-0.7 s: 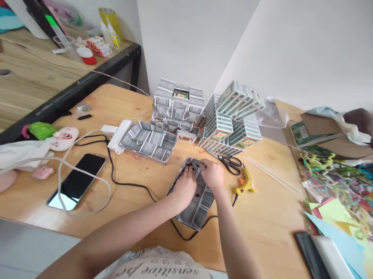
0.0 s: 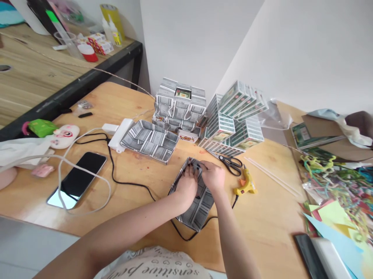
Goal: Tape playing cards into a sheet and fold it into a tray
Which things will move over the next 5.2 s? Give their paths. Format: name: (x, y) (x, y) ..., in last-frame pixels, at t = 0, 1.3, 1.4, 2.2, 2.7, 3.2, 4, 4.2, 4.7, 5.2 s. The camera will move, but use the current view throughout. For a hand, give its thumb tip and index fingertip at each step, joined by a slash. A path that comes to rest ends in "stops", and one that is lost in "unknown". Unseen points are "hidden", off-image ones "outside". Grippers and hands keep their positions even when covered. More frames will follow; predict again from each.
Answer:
left hand: (195, 192)/(197, 170) (189, 161)/(192, 155) (189, 160)/(192, 155) (189, 157)/(192, 158) (190, 157)/(193, 158) (190, 158)/(192, 163) (190, 160)/(193, 162) (191, 160)/(195, 160) (188, 165)/(195, 157) (190, 165)/(197, 158)

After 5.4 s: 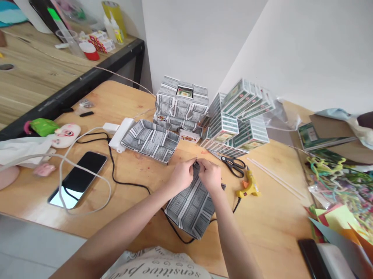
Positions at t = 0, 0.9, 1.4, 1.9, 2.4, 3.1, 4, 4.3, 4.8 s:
gray playing-card tray: (193, 203) (192, 203) (191, 205) (193, 197) (205, 175) (202, 184) (203, 185) (204, 184) (188, 202)
left hand: (191, 166)/(199, 158) (191, 167)/(198, 161) (192, 168)/(199, 162) (193, 164)/(199, 156) (199, 179)/(213, 156) (199, 187)/(209, 169) (204, 188)/(210, 171) (199, 185)/(211, 166) (195, 165)/(197, 164)
right hand: (203, 164)/(196, 162) (201, 164)/(196, 164) (201, 166)/(195, 165) (207, 173)/(204, 163) (213, 188)/(218, 159) (198, 194)/(206, 168) (201, 198)/(208, 170) (203, 197)/(209, 168) (205, 169)/(198, 162)

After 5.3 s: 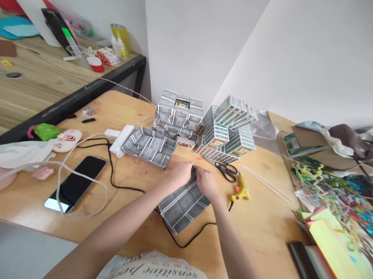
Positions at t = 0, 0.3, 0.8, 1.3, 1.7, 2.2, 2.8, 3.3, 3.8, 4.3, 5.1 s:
gray playing-card tray: (184, 202) (183, 202) (183, 205) (188, 206) (187, 207) (186, 206) (186, 206) (185, 205) (185, 205) (184, 206) (186, 209)
left hand: (189, 168)/(192, 170) (189, 170)/(192, 173) (189, 169)/(193, 167) (183, 171)/(185, 168) (180, 172)/(185, 170) (183, 169)/(185, 167) (183, 172)/(186, 171) (188, 168)/(191, 165) (190, 169)/(193, 166) (190, 169)/(193, 167) (189, 172)/(193, 165)

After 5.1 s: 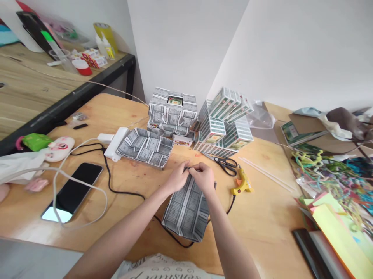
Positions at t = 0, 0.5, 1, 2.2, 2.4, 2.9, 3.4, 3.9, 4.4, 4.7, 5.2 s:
gray playing-card tray: (188, 208) (188, 207) (188, 206) (188, 206) (188, 200) (188, 196) (193, 195) stops
black smartphone: (72, 192) (72, 192) (72, 192) (72, 192) (72, 192) (72, 192) (72, 192) (72, 192) (72, 195) (80, 185) (82, 185)
face playing card: hidden hidden hidden hidden hidden hidden hidden (182, 143) (184, 143) (184, 143) (216, 155)
left hand: (188, 170)/(191, 162) (187, 176)/(194, 165) (188, 167)/(194, 166) (184, 172)/(189, 163) (182, 168)/(186, 161) (179, 164)/(182, 164) (173, 171)/(176, 161) (164, 188)/(169, 183) (110, 184)/(90, 173) (92, 185)/(71, 177) (94, 186)/(73, 176)
right hand: (192, 170)/(191, 171) (196, 173)/(192, 170) (196, 172)/(192, 169) (194, 169)/(188, 168) (198, 169)/(192, 166) (207, 176)/(207, 166) (205, 173)/(204, 163) (193, 150)/(189, 146) unknown

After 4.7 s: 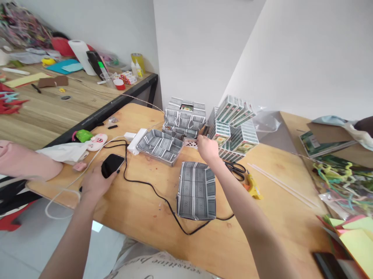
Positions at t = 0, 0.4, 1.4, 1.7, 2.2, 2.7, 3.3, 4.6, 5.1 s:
gray playing-card tray: (197, 191) (197, 191) (197, 191) (196, 195) (197, 200) (200, 197) (200, 200) (194, 199) (194, 201)
face playing card: (192, 143) (220, 154) (213, 158) (211, 158) (208, 158) (209, 156) (210, 159) (205, 163) (203, 165)
left hand: (116, 171)/(103, 162) (117, 172)/(104, 162) (182, 172)/(186, 162) (200, 172)/(206, 167) (201, 169)/(200, 167) (197, 166)/(198, 167) (195, 169)/(195, 169) stops
right hand: (200, 142)/(200, 143) (223, 158)/(223, 158) (217, 163)/(216, 165) (217, 163)/(216, 166) (213, 164)/(211, 164) (210, 163)/(210, 162) (210, 164)/(212, 163) (212, 165)/(209, 166) (208, 166)/(204, 166)

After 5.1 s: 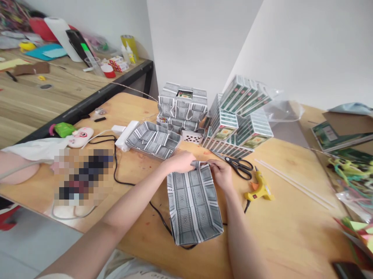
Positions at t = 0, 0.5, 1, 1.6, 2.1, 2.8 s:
gray playing-card tray: (195, 204) (196, 206) (201, 202) stops
face playing card: (204, 163) (204, 164) (205, 161) (201, 158) (199, 158) (197, 158)
left hand: (194, 168)/(194, 169) (195, 169)/(198, 168) (198, 164)/(201, 162) (194, 160)/(202, 160) (192, 160)/(201, 156) (195, 161)/(201, 160)

